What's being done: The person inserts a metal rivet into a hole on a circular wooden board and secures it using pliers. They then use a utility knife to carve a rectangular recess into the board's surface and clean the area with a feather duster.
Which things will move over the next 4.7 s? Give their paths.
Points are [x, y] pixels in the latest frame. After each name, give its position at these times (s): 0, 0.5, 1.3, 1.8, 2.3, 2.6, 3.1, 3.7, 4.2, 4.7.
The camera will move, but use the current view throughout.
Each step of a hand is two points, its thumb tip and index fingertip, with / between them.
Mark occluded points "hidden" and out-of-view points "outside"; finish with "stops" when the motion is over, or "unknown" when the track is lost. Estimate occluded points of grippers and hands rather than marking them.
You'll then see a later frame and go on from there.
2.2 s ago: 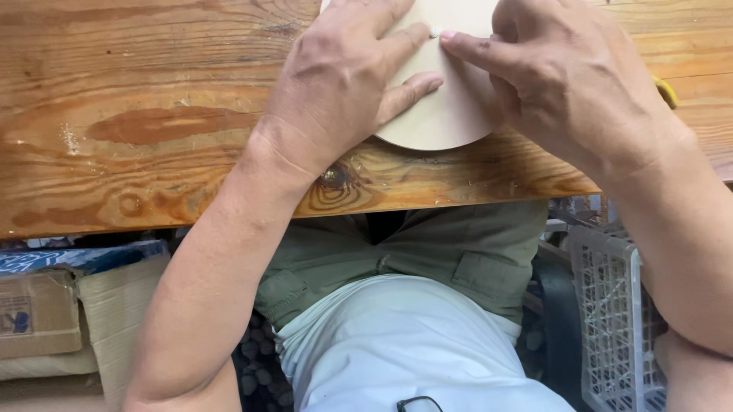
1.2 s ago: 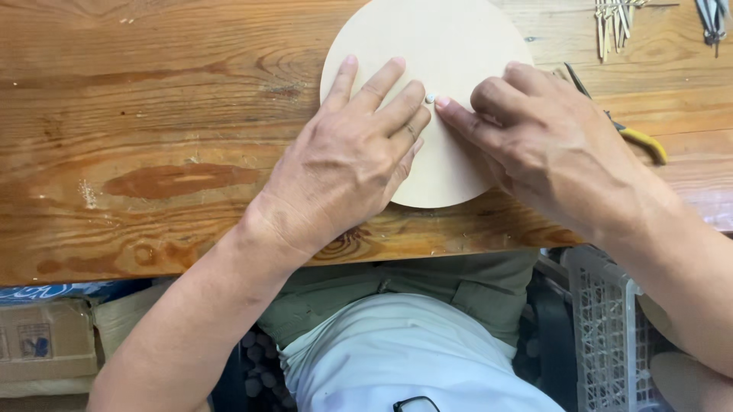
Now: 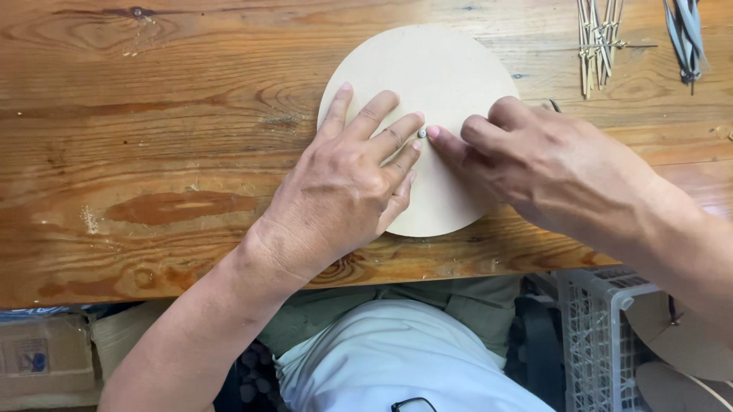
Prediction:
left hand: [419, 173]/[416, 154] [418, 168]/[404, 165] [410, 160]/[400, 161] [404, 162]/[408, 152] [402, 162]/[408, 159] [395, 162]/[413, 152] [403, 171]/[407, 178] [403, 178]/[408, 172] [407, 174]/[413, 166] [407, 175]/[414, 157]
right hand: [505, 165]/[440, 133] [484, 147]/[473, 128] [433, 152]/[430, 136] [446, 150]/[458, 143] [428, 152]/[449, 144] [447, 152]/[436, 133] [443, 148]/[431, 133] [428, 158]/[434, 152] [428, 150]/[434, 137] [435, 144]/[438, 130]

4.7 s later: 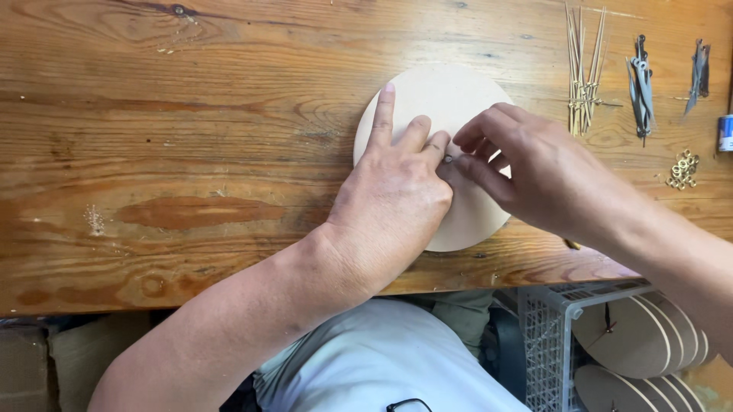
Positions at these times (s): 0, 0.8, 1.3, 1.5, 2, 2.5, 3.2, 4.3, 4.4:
left hand: [432, 195]/[436, 178] [421, 197]/[427, 188] [424, 194]/[429, 185] [425, 194]/[428, 188] [422, 196]/[434, 183] [427, 193]/[438, 183] [426, 196]/[427, 190] [432, 194]/[432, 185] [429, 191]/[433, 185]
right hand: [462, 169]/[464, 157] [462, 170]/[454, 165] [454, 164]/[471, 171] [447, 170]/[467, 164] [458, 176]/[459, 170] [457, 178]/[461, 166] [459, 176]/[453, 162] [445, 176]/[464, 166] [460, 169]/[470, 158]

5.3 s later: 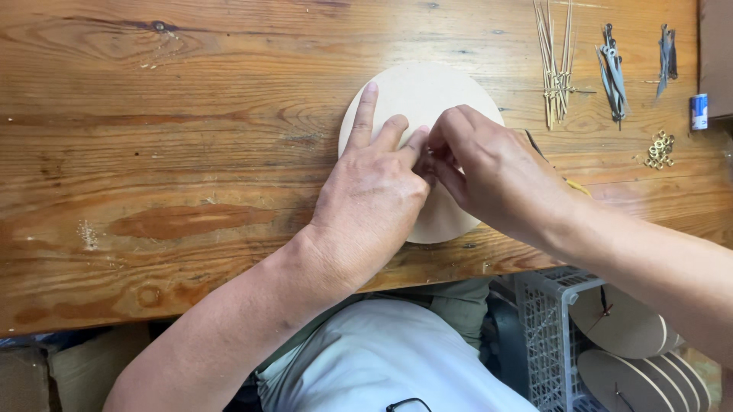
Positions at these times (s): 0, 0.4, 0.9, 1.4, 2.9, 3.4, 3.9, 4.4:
yellow-handled pliers: [550, 167] [550, 167] [550, 167] [576, 169] [485, 178] stops
left hand: [413, 191]/[415, 191] [417, 189]/[424, 191] [398, 170]/[386, 119] [394, 130]/[354, 75] [380, 139]/[354, 100] [381, 139]/[354, 100] [380, 141]/[355, 102] [387, 149]/[361, 102]
right hand: [428, 166]/[447, 155] [479, 169]/[486, 151] [540, 207]/[582, 180] [584, 187]/[586, 180] [489, 207]/[514, 211] [492, 201]/[511, 211] [492, 198]/[490, 172] [495, 193]/[491, 173]

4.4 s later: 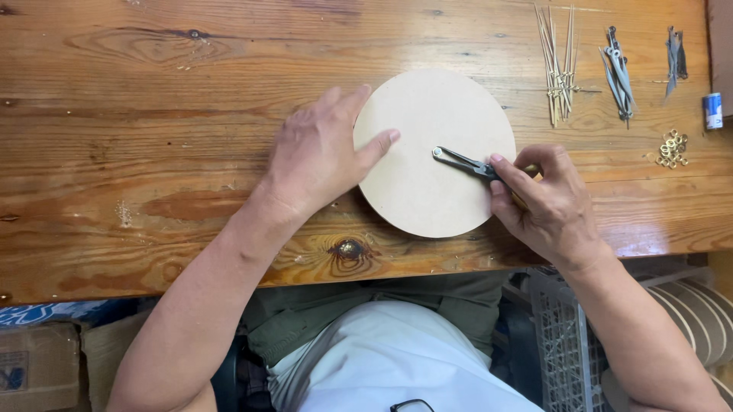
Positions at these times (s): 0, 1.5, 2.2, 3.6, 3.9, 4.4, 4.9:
round wooden board: [434, 152] [442, 158] [446, 159] [450, 158] [453, 155] stops
yellow-handled pliers: [482, 169] [487, 173] [490, 177] [491, 176] [499, 170] [508, 168] [508, 170]
small brass nut: [438, 152] [443, 156] [446, 157] [450, 156] stops
left hand: [390, 144]/[367, 102] [419, 267]/[382, 138] [451, 253]/[402, 142] [464, 248]/[406, 142] [454, 247]/[411, 132] stops
right hand: [496, 188]/[492, 168] [503, 191]/[500, 170] [502, 195]/[502, 173] [504, 194]/[504, 175] [510, 193]/[511, 165] [516, 187]/[548, 196] [515, 187]/[541, 196]

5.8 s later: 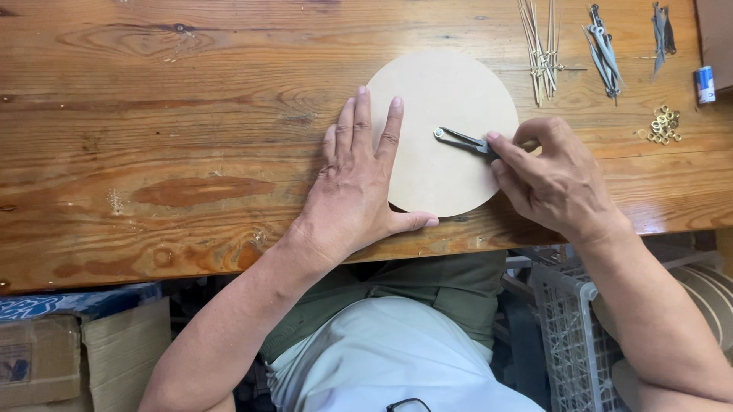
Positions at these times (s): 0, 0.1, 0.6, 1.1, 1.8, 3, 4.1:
round wooden board: [439, 133] [439, 133] [440, 133] [438, 132] [436, 127] [440, 122] [447, 169]
yellow-handled pliers: [481, 145] [482, 146] [482, 149] [480, 150] [500, 147] [610, 141] [610, 141]
small brass nut: [439, 133] [438, 133] [439, 133] [439, 132] [437, 125] [441, 121] [451, 159]
left hand: [440, 232]/[396, 108] [439, 231]/[397, 107] [441, 230]/[385, 105] [453, 226]/[384, 115] [451, 216]/[386, 114] [401, 124]/[346, 64] [322, 214]/[331, 139]
right hand: [497, 171]/[490, 141] [498, 169]/[489, 142] [499, 167]/[491, 146] [497, 167]/[491, 148] [513, 166]/[518, 139] [510, 122]/[506, 110] [532, 153]/[507, 122]

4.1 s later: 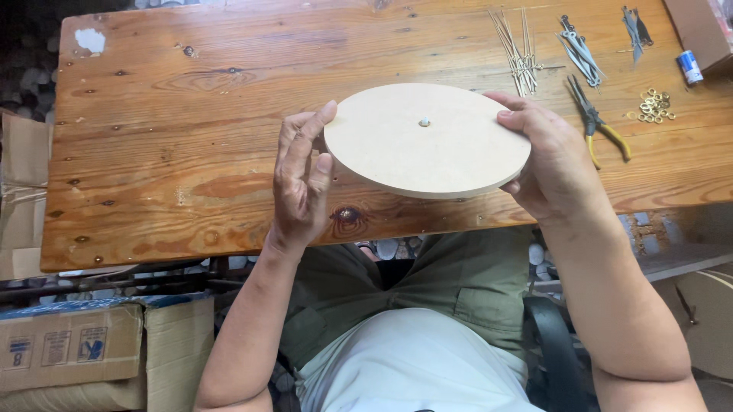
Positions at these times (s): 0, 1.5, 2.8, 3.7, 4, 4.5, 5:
round wooden board: [427, 137] [408, 156] [412, 161] [409, 164] [407, 167] [410, 176] [411, 141]
small brass nut: [424, 122] [408, 140] [403, 145] [397, 153] [393, 155] stops
left hand: [324, 165]/[332, 116] [394, 188]/[288, 120] [388, 188]/[326, 125] [387, 186]/[325, 165] [384, 187]/[317, 169] [376, 203]/[317, 184] [372, 180]/[297, 132]
right hand: [503, 123]/[483, 104] [480, 147]/[454, 132] [424, 177]/[490, 149] [430, 175]/[481, 158] [424, 185]/[480, 152] [447, 192]/[487, 166] [441, 176]/[491, 135]

